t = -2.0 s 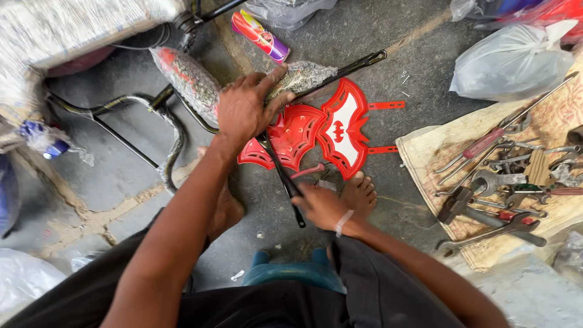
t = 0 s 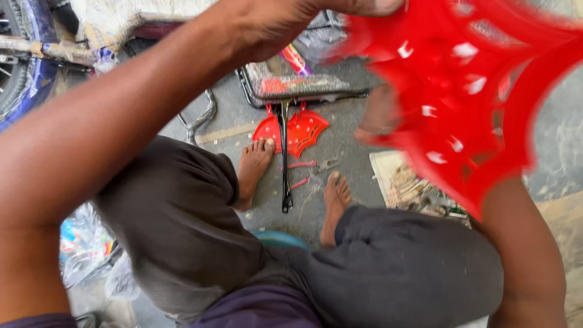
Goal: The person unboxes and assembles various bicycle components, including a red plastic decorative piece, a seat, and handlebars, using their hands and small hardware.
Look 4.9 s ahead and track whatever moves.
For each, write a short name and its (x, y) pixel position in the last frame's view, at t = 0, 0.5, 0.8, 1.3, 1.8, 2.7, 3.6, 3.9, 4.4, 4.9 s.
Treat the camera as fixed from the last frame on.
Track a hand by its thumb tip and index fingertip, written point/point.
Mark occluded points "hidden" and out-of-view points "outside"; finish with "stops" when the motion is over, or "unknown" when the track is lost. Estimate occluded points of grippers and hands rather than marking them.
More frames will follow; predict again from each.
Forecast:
bubble-wrapped seat with black metal frame: (282, 87) (282, 87) (282, 87) (264, 98) (264, 100) (268, 92) (269, 95) (267, 92) (274, 108) (278, 115)
red and white bat-shaped plastic plate: (460, 91) (367, 91) (365, 94) (331, 99) (327, 97) (283, 113) (308, 122) (304, 104) (296, 111) (297, 118)
right hand: (481, 86)/(419, 79) (385, 97)/(387, 86) (370, 81)/(374, 72) (340, 86)/(341, 79) (335, 83)/(335, 76) (315, 83)/(302, 74) (373, 91)/(364, 69) (327, 125)/(330, 112) (316, 116)/(315, 115) (318, 126)/(316, 122)

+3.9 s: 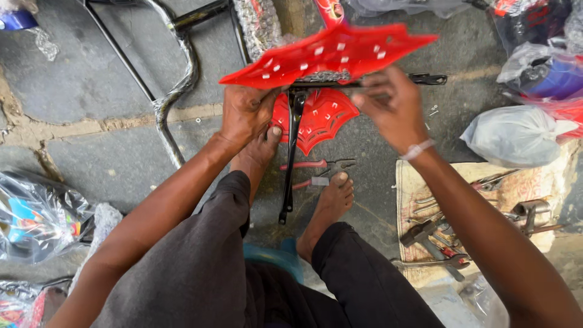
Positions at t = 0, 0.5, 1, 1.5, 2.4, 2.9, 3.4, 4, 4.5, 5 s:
bubble-wrapped seat with black metal frame: (278, 50) (286, 78) (290, 81) (321, 86) (282, 63) (266, 49) (280, 60) (374, 104) (367, 101) (344, 96)
red and white bat-shaped plastic plate: (328, 55) (314, 62) (313, 69) (284, 58) (318, 74) (286, 65) (303, 81) (383, 75) (395, 85) (399, 86)
left hand: (281, 90)/(286, 80) (281, 88)/(281, 76) (281, 94)/(279, 83) (291, 98)/(285, 90) (276, 102)/(272, 89) (267, 93)/(268, 89) (267, 96)/(265, 99) (353, 89)/(377, 59) (376, 84)/(386, 76) (382, 84)/(382, 80)
right hand: (359, 104)/(367, 82) (346, 86)/(345, 84) (343, 92)/(341, 87) (347, 76)/(350, 67) (365, 97)/(390, 71) (357, 63)/(340, 54) (362, 78)/(350, 69) (344, 129)/(346, 117) (337, 109)/(342, 96) (335, 99)/(334, 99)

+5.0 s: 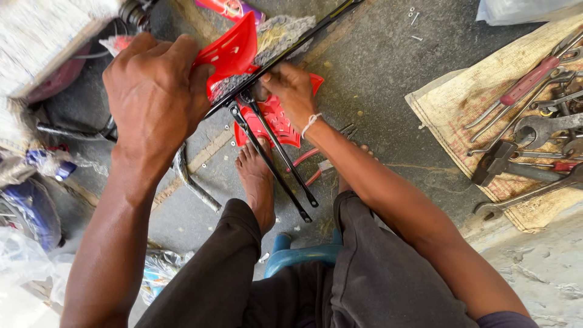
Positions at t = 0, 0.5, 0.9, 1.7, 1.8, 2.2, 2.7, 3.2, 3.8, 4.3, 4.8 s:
bubble-wrapped seat with black metal frame: (232, 82) (223, 83) (208, 87) (207, 89) (207, 89) (207, 89) (184, 93) (181, 104) (182, 97) (177, 94) (188, 85)
red and white bat-shaped plastic plate: (223, 55) (219, 58) (200, 67) (197, 74) (181, 70) (174, 86) (229, 105) (211, 134) (212, 123) (202, 109) (237, 142)
left hand: (203, 68)/(187, 69) (200, 71)/(189, 70) (129, 123)/(119, 118) (167, 127)/(152, 115) (159, 120)/(147, 111) (145, 124)/(142, 122) (196, 134)/(193, 122) (173, 127)/(184, 123) (170, 119)/(180, 124) (158, 118)/(178, 115) (198, 133)/(192, 106)
right hand: (265, 75)/(265, 76) (260, 71)/(261, 72) (263, 75)/(262, 74) (416, 33)/(424, 31) (414, 26)/(420, 25) outside (136, 87)/(151, 88) (174, 104)/(179, 98) (173, 94)/(170, 90) (158, 101)/(160, 100) (199, 117)/(197, 113)

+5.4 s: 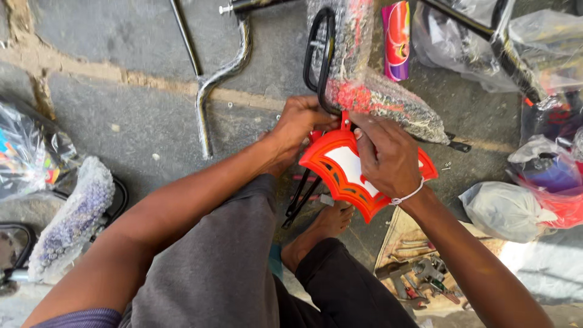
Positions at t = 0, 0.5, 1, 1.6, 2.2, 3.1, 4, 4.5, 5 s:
red and white bat-shaped plastic plate: (360, 171) (347, 167) (350, 163) (358, 160) (349, 164) (348, 156) (345, 163) stops
left hand: (331, 120)/(337, 113) (331, 118)/(335, 114) (335, 121)/(341, 118) (334, 127)/(342, 115) (329, 122)/(327, 114) (336, 108)/(330, 113) (333, 113)/(328, 121) (337, 119)/(332, 123) (339, 119)/(334, 124)
right hand: (360, 140)/(350, 125) (356, 149)/(344, 123) (352, 155)/(341, 130) (353, 155)/(341, 124) (355, 138)/(345, 121) (433, 189)/(442, 188) (365, 166)/(369, 157) (340, 140)/(341, 128) (339, 138)/(341, 128)

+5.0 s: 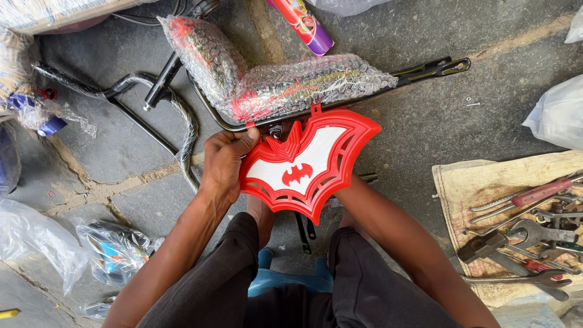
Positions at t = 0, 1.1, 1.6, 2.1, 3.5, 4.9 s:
bubble-wrapped seat with black metal frame: (255, 100) (255, 100) (255, 101) (251, 99) (252, 92) (249, 76)
red and white bat-shaped plastic plate: (301, 166) (298, 165) (300, 166) (300, 164) (295, 158) (305, 146)
small silver screw: (473, 104) (473, 104) (473, 104) (473, 104) (473, 104) (320, 96)
left hand: (255, 131)/(261, 135) (254, 132)/(259, 136) (256, 132)/(259, 136) (255, 132)/(259, 137) (249, 127)/(248, 139) (322, 141)/(312, 112)
right hand: (290, 137)/(288, 125) (291, 136)/(290, 126) (294, 134)/(294, 126) (297, 133)/(299, 127) (304, 136)/(308, 134) (323, 95)/(323, 91)

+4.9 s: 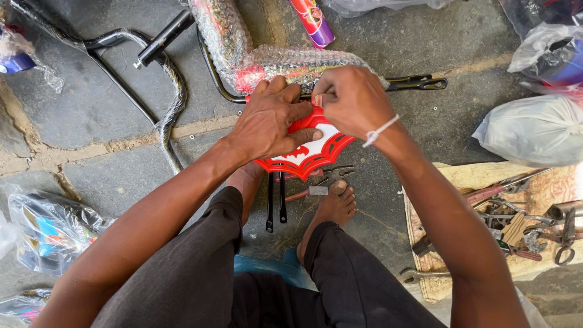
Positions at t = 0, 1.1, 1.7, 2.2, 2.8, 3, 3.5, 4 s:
bubble-wrapped seat with black metal frame: (255, 73) (262, 78) (268, 76) (266, 75) (267, 80) (271, 78) (267, 77) (277, 82)
red and white bat-shaped plastic plate: (301, 146) (304, 150) (291, 152) (301, 146) (285, 160) (283, 160) (293, 152) (303, 155)
left hand: (318, 142)/(310, 115) (320, 94)/(298, 111) (311, 99)/(307, 110) (312, 105)/(299, 118) (306, 115)/(290, 130) (308, 119)/(295, 132) (306, 112)/(291, 122) (317, 115)/(299, 120)
right hand: (323, 100)/(322, 97) (325, 108)/(316, 105) (316, 108)/(305, 107) (325, 110)/(311, 103) (326, 115)/(306, 103) (328, 116)/(314, 99) (323, 105)/(313, 101) (326, 122)/(311, 110)

